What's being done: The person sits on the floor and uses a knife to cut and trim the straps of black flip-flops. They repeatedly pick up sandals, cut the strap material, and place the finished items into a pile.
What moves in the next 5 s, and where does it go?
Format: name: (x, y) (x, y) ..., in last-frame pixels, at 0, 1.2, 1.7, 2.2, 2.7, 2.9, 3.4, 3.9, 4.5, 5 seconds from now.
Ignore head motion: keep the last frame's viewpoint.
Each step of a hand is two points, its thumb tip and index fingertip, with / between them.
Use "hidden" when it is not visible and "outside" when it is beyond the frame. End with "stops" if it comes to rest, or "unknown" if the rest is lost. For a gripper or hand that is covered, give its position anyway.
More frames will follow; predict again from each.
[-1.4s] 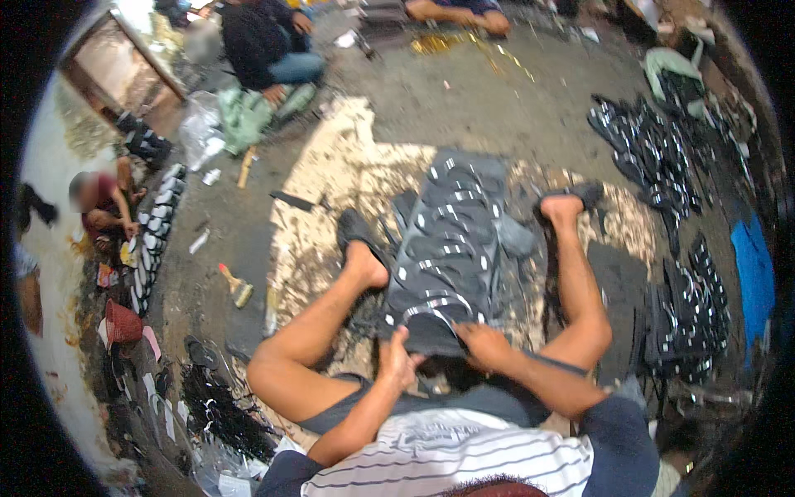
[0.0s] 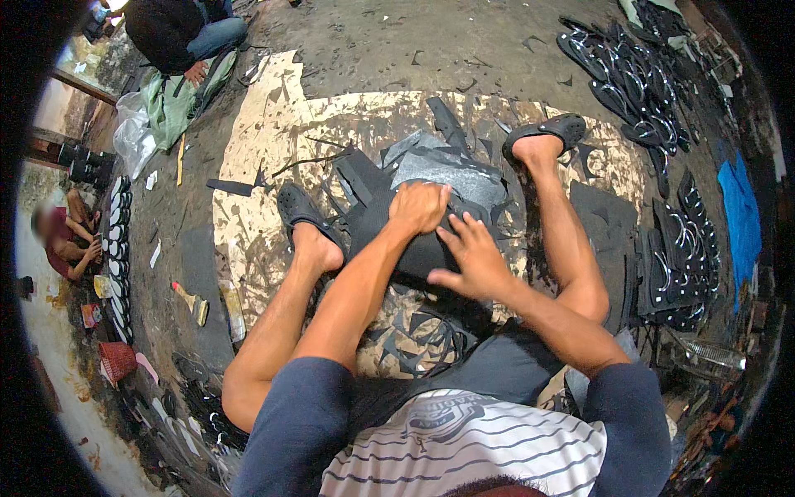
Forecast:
black rubber sheet of flip-flops: (416, 236) (408, 148) (549, 207) (530, 242) (520, 243) (519, 244) (530, 240) stops
long wooden-handled knife: hidden (584, 350) (592, 338) (598, 328) (495, 337) (473, 320) (437, 291) (383, 248) (368, 359) (275, 270)
black flip-flop with silver straps: hidden hidden (441, 254) (457, 276) (450, 273) (446, 279) (429, 284) (367, 368) (351, 427) (346, 437)
black flip-flop with silver straps: hidden hidden (494, 237) (500, 262) (509, 258) (503, 261) (488, 269) (477, 283) stops
black flip-flop with silver straps: hidden hidden (538, 216) (539, 236) (551, 236) (545, 242) (525, 244) (516, 252) stops
black flip-flop with silver straps: hidden hidden (574, 211) (578, 235) (580, 243) (575, 246) (562, 236) (552, 238) stops
left hand: (448, 193)/(434, 199) (258, 270)/(287, 229) (439, 282)/(447, 266) (459, 297)/(458, 292) (451, 294)/(459, 287) (444, 301)/(450, 294) (425, 310)/(433, 308) (335, 375)/(335, 343) (307, 397)/(309, 379) (331, 409)/(335, 388)
right hand: (440, 267)/(447, 224) (489, 222)/(482, 212) (641, 264)/(632, 255) (573, 327)/(585, 321) (497, 373)/(507, 355) (475, 337)/(487, 325) (446, 236)/(454, 235) (379, 335)/(381, 306) (417, 376)/(402, 364) (328, 382)/(318, 355)

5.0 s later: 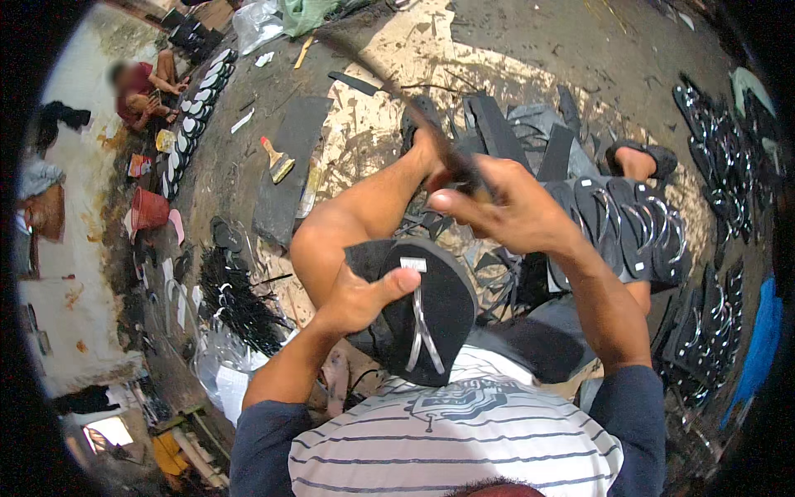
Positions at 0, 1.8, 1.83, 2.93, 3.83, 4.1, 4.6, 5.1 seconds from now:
long wooden-handled knife: (422, 124) (378, 101) (381, 105) (393, 266) (474, 233) (452, 225) (719, 221) (581, 314)
black flip-flop with silver straps: (420, 308) (394, 258) (392, 256) (411, 318) (389, 203) (381, 212) (719, 133) hidden
black flip-flop with silver straps: (562, 236) (562, 236) (562, 236) (562, 236) (562, 236) (562, 236) (562, 236) (568, 216)
black flip-flop with silver straps: (600, 229) (600, 229) (600, 229) (600, 229) (600, 229) (600, 229) (600, 218) (599, 209)
left hand: (427, 264)/(433, 251) (414, 294)/(418, 270) (419, 295)/(418, 271) (425, 289)/(433, 276) (408, 203)/(420, 190) (401, 221)/(409, 208) (531, 217)/(533, 221) (564, 202)/(556, 206)
right hand: (438, 234)/(436, 208) (368, 145)/(376, 147) (370, 145)/(379, 152) (468, 269)/(449, 244) (492, 272)/(488, 237) (451, 251)/(453, 224) (688, 185)/(673, 179) (575, 328)/(582, 322)

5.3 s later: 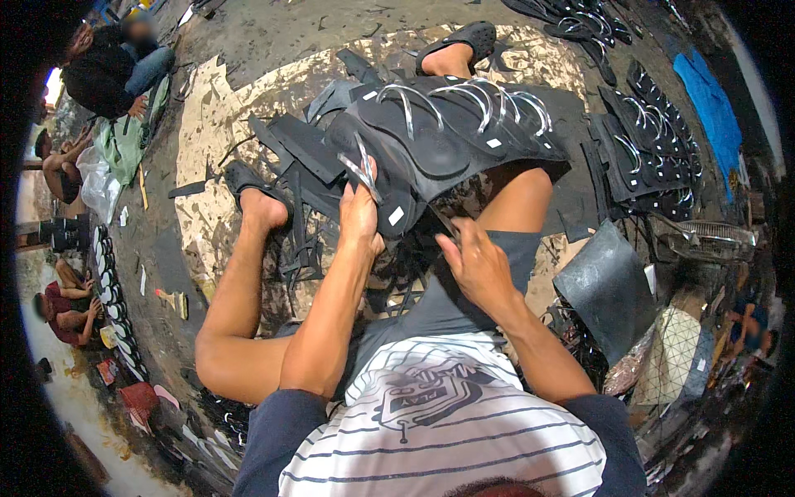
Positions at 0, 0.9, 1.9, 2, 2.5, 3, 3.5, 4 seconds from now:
long wooden-handled knife: (443, 220) hidden (279, 302) (269, 316) (280, 295) (298, 237) (279, 254) (287, 270)
black flip-flop with silver straps: (375, 176) (356, 240) (272, 373) (280, 374) (315, 367) (192, 307) (229, 306) (218, 314)
black flip-flop with silver straps: (420, 129) (385, 170) stops
black flip-flop with silver straps: (470, 118) (424, 147) stops
left hand: (370, 159)/(378, 162) (340, 254)/(341, 247) (261, 334)/(275, 315) (275, 338)/(282, 317) (307, 323)/(314, 304) (235, 280)/(254, 249) (239, 288)/(263, 258) (240, 305)/(257, 287)
right hand: (442, 242)/(458, 225) (316, 140)/(325, 136) (343, 287)/(312, 275) (331, 297)/(301, 286) (321, 286)/(288, 283) (318, 263)/(293, 223) (308, 270)/(281, 232) (345, 281)/(320, 263)

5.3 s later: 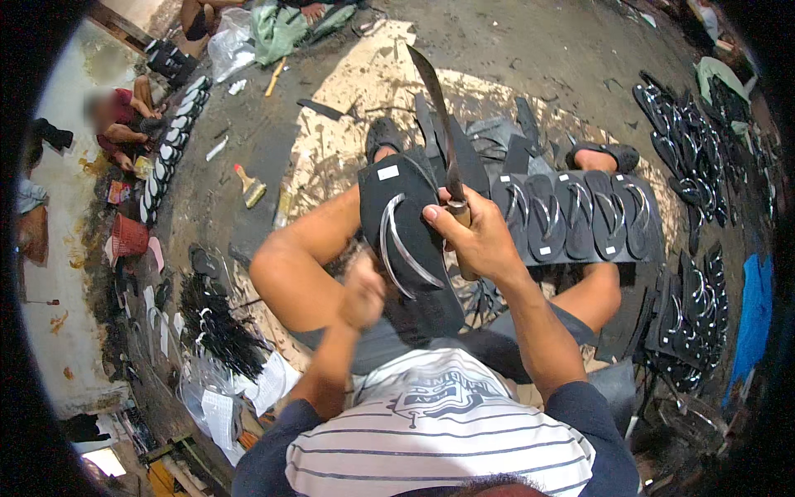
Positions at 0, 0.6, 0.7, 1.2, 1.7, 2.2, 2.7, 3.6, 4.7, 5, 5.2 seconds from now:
black rubber sheet of flip-flops: (575, 217) (575, 217) (575, 217) (575, 217) (575, 217) (575, 217) (575, 217) (543, 218) (538, 194) (532, 179) (539, 178)
long wooden-handled knife: (448, 155) (401, 262) (388, 251) (430, 168) (453, 261) (390, 224) (484, 206) (534, 262) hidden hidden hidden
black flip-flop with silver straps: (410, 248) (392, 316) (391, 312) (415, 292) (367, 220) (359, 247) (432, 213) hidden hidden hidden hidden
black flip-flop with silver straps: (511, 214) (511, 214) (511, 214) (511, 214) (511, 214) (511, 214) (511, 214) (478, 220) (456, 206) (443, 200) (448, 210)
black flip-flop with silver straps: (544, 219) (544, 219) (544, 219) (544, 219) (544, 219) (544, 219) (544, 219) (516, 217) (492, 196) stops
left hand: (377, 266)/(397, 230) (370, 259)/(373, 250) (379, 267)/(384, 261) (371, 237)/(394, 221) (370, 217)/(394, 205) (366, 254)/(395, 242) (421, 221)/(441, 217) (487, 225)/(475, 233) (459, 205)/(467, 222) (442, 196)/(449, 214) (444, 232)/(450, 237)
right hand: (425, 215)/(432, 203) (440, 289)/(431, 268) (431, 277)/(423, 255) (423, 216)/(428, 213) (472, 299)/(476, 283) (441, 258)/(424, 233) (473, 227)/(469, 239) (534, 292)/(536, 289) (472, 198)/(480, 190) (453, 176)/(462, 172) (451, 175)/(455, 181)

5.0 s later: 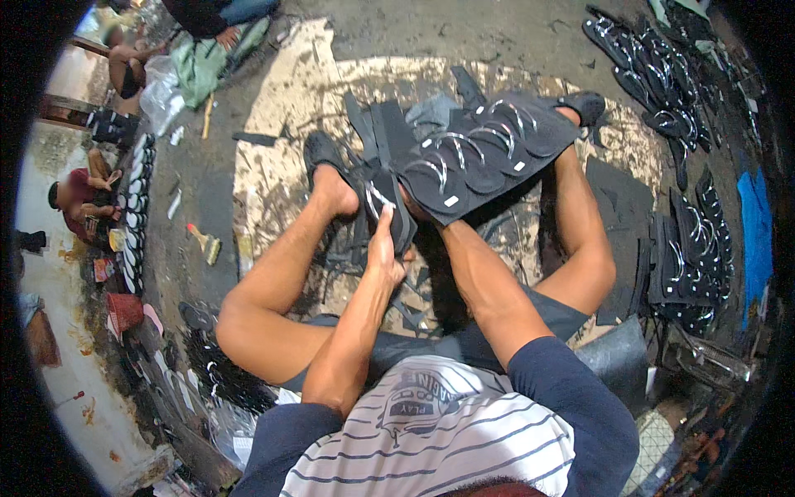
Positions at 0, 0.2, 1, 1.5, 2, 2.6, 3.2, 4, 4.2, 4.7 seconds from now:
long wooden-handled knife: hidden hidden (393, 328) (310, 320) (307, 342) (408, 212) (378, 271) (274, 258) (295, 252) (363, 236)
black flip-flop with silver straps: (389, 211) (395, 225) (311, 382) (307, 389) (338, 393) (285, 287) (294, 303) (294, 311) (322, 307) (329, 359)
left hand: (388, 205)/(401, 222) (396, 248)/(406, 248) (274, 322)/(293, 307) (312, 341)/(323, 326) (347, 345)/(366, 336) (339, 273)/(348, 247) (309, 299)/(319, 272) (330, 320)/(345, 301) (362, 331)/(357, 313) (316, 296)/(334, 274)
right hand: (401, 172)/(411, 165) (399, 172)/(406, 175) (427, 356)/(416, 334) (371, 327)/(346, 304) (379, 314)/(352, 300) (415, 279)/(408, 247) (425, 299)/(413, 279) (313, 265)/(300, 250) (266, 196)/(271, 187) (364, 303)/(371, 274)

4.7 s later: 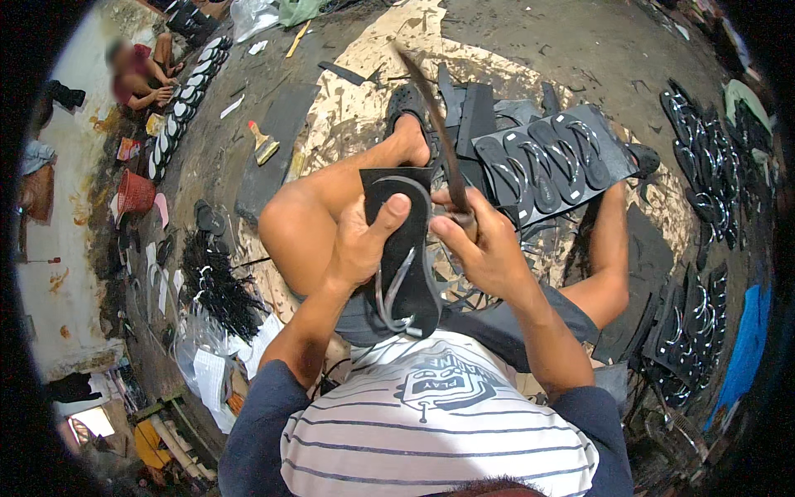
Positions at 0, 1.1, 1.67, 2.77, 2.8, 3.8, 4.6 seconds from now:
black rubber sheet of flip-flops: (551, 164) (551, 164) (551, 164) (553, 173) (553, 173) (544, 174) (536, 171)
long wooden-handled knife: (452, 168) (513, 200) (454, 227) (619, 253) (615, 255) (529, 211) hidden
black flip-flop with silver straps: (400, 255) (427, 280) (377, 193) hidden hidden hidden hidden
black flip-flop with silver straps: (504, 180) (504, 180) (504, 180) (509, 182) (509, 182) (495, 172) (472, 170)
left hand: (399, 199)/(409, 195) (365, 232)/(413, 231) (389, 189)/(404, 188) (498, 196)/(489, 199) (503, 193)/(493, 198) (491, 164)/(497, 180) (455, 181)/(460, 190)
right hand: (433, 227)/(441, 208) (512, 230)/(493, 187) (473, 260)/(474, 236) (608, 253)/(609, 245) (600, 259)/(602, 251) (525, 218)/(539, 220) (469, 131)/(475, 125)

